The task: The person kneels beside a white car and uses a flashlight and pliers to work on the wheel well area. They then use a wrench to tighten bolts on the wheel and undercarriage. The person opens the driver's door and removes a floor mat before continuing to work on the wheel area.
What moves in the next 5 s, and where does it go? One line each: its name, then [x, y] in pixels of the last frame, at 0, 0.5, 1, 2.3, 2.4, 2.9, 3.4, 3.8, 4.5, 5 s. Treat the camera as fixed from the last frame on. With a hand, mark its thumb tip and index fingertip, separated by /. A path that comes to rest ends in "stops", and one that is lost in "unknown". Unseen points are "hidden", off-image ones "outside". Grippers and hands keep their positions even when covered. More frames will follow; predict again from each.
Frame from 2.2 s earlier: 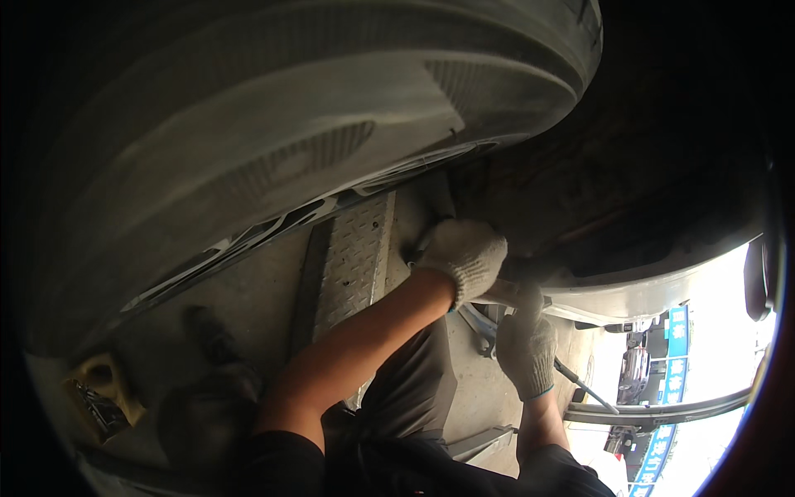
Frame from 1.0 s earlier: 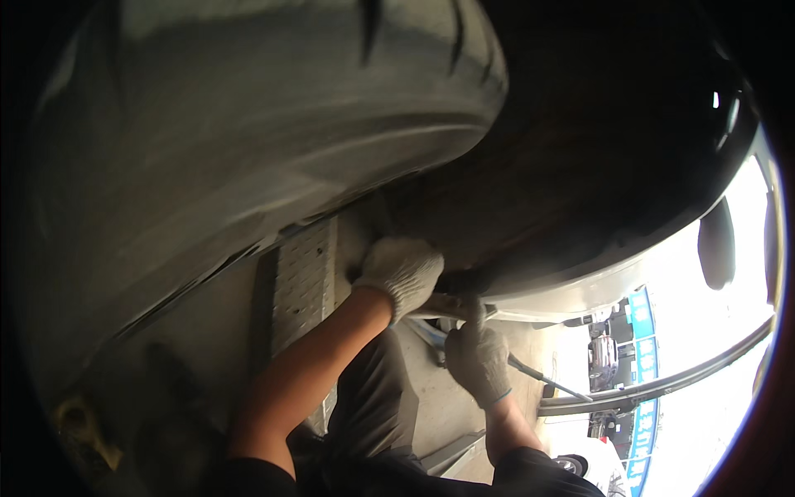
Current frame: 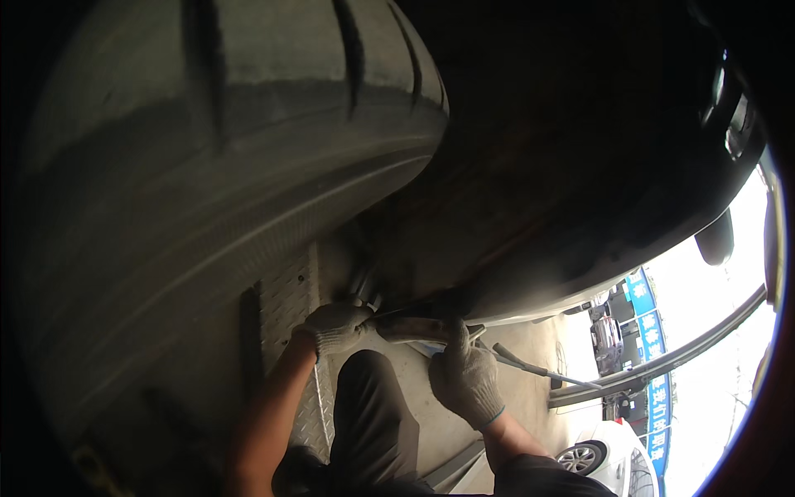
small metal wrench: [383, 314] [384, 321] hidden hidden hidden [390, 315] [366, 306] [374, 321] hidden hidden
white side skirt panel: [478, 332] [478, 334] [482, 331] [482, 329] [481, 329] [484, 329] [515, 340] [520, 335] [517, 340] [514, 334]
left hand: [373, 325]/[368, 321] [371, 330]/[368, 327] [384, 315]/[385, 306] [420, 317]/[403, 309] [418, 316]/[402, 309] [375, 315]/[369, 309] [363, 318]/[360, 315] [353, 332]/[350, 329] [402, 322]/[398, 322] [425, 309]/[417, 311]
right hand: [441, 360]/[464, 312] [439, 363]/[461, 317] [443, 359]/[468, 312] [443, 356]/[461, 312] [443, 356]/[460, 311] [444, 356]/[460, 309] [428, 348]/[441, 309] [414, 342]/[432, 307] [446, 346]/[461, 305] [441, 347]/[460, 307]

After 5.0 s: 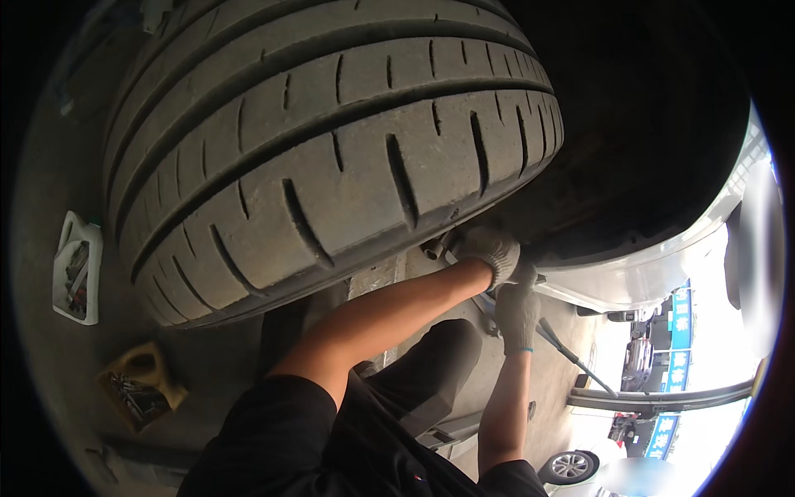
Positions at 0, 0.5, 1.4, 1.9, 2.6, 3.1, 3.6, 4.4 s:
left hand: [505, 257]/[498, 257] [486, 263]/[481, 263] [483, 261]/[476, 262] [456, 268]/[454, 263] [465, 261]/[462, 259] [507, 271]/[477, 255] [504, 255]/[493, 245] [460, 262]/[457, 260]

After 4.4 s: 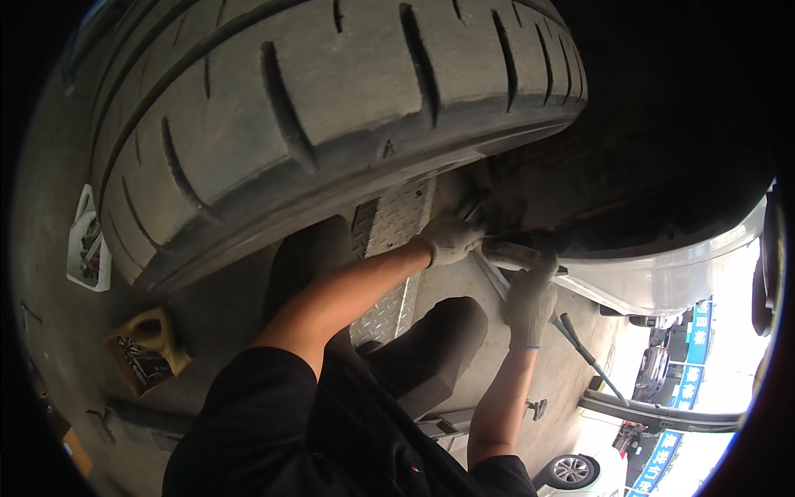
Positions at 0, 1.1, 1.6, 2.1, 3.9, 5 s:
small metal wrench: [491, 236] hidden hidden [488, 238] [462, 238] [499, 281]
white side skirt panel: [584, 290] [584, 288] [585, 289] [584, 291] [569, 283] [571, 283]
left hand: [477, 243]/[475, 241] [494, 238]/[484, 237] [529, 245]/[520, 239] [471, 245]/[475, 240] [481, 231]/[481, 224] [483, 225]/[489, 220]
right hand: [527, 275]/[547, 246] [526, 275]/[549, 248] [524, 270]/[550, 245] [524, 274]/[547, 250] [483, 253]/[498, 229] [504, 272]/[526, 257]

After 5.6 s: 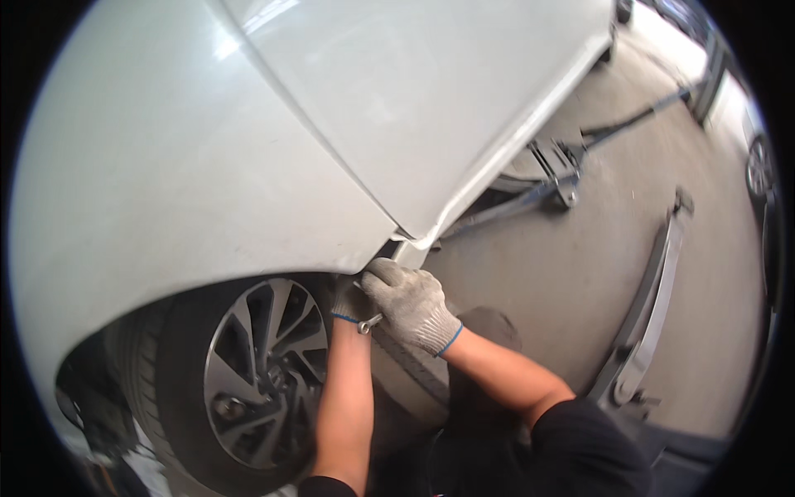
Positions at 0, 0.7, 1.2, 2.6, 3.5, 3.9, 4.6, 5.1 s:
small metal wrench: [370, 323] [350, 318] [345, 316] [473, 198] hidden hidden hidden hidden
white side skirt panel: [484, 178] [475, 181] [463, 193] [439, 184] [443, 190] [459, 195] [494, 172] [519, 140]
left hand: [350, 253]/[361, 241] [335, 266]/[345, 250] [328, 265]/[340, 245] [318, 266]/[331, 245] [311, 273]/[330, 251] [315, 272]/[329, 252] [379, 261]/[381, 256] [396, 253]/[397, 249]
right hand: [375, 309]/[372, 281] [369, 306]/[364, 286] [369, 300]/[361, 286] [462, 182]/[445, 180] [456, 175]/[441, 172] [463, 177]/[448, 169] [456, 253]/[433, 244] [424, 296]/[376, 274]

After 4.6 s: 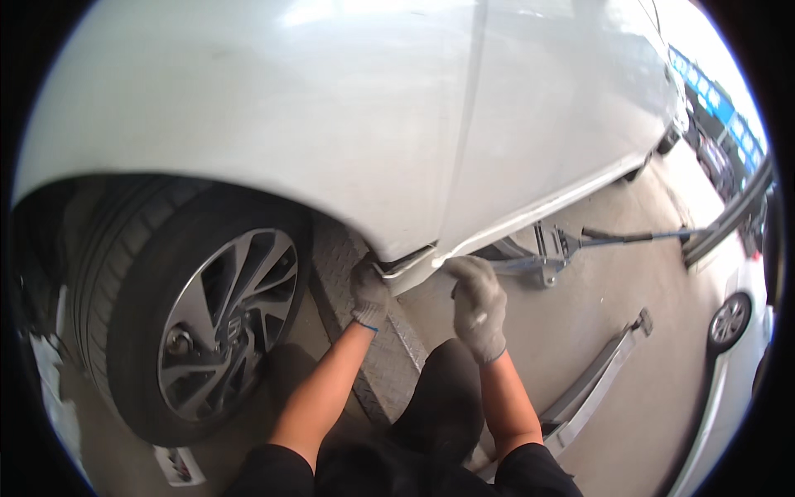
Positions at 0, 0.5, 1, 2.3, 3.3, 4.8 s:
small metal wrench: hidden hidden hidden [383, 362] [405, 375] [746, 261]
white driver's door: [559, 112] [559, 112] [559, 112] [559, 112] [559, 112] [555, 32]
white side skirt panel: [503, 230] [510, 219] [501, 222] [545, 202] stops
left hand: [383, 260]/[384, 257] [400, 260]/[400, 258] [414, 238]/[419, 243] [376, 317]/[383, 298] [401, 424]/[380, 431] [648, 86]/[638, 79]
right hand: [469, 281]/[455, 266] [425, 306]/[396, 269] [422, 299]/[398, 277] [380, 335]/[386, 301] [557, 318]/[545, 330] [743, 258]/[739, 255]

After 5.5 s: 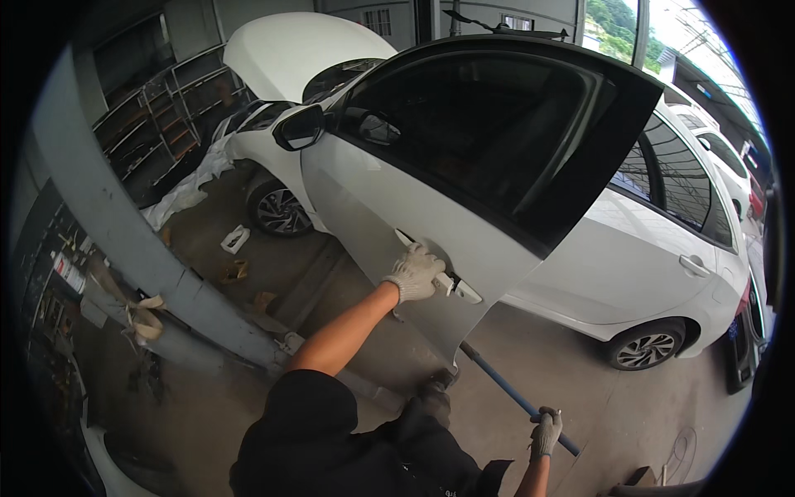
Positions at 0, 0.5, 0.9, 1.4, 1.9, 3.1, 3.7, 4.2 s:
small metal wrench: [558, 415] [529, 389] [471, 356] [440, 331] [402, 267] [369, 238] [385, 291] [403, 347]
white driver's door: [441, 205] [209, 224] [196, 233] [202, 246] [219, 245] [260, 264] [262, 264] [244, 283]
left hand: [431, 278]/[432, 272] [168, 342]/[162, 332] [140, 301]/[107, 344] [99, 320]/[81, 352] [102, 319]/[77, 355] [212, 211]/[201, 206] [224, 204]/[212, 196] [197, 221]/[185, 217]
right hand: [546, 415]/[541, 409] [516, 388]/[510, 388] [469, 361]/[464, 364] [443, 323]/[440, 329] [397, 267]/[399, 272] [366, 238]/[368, 241] [366, 273]/[365, 271] [401, 350]/[404, 351]

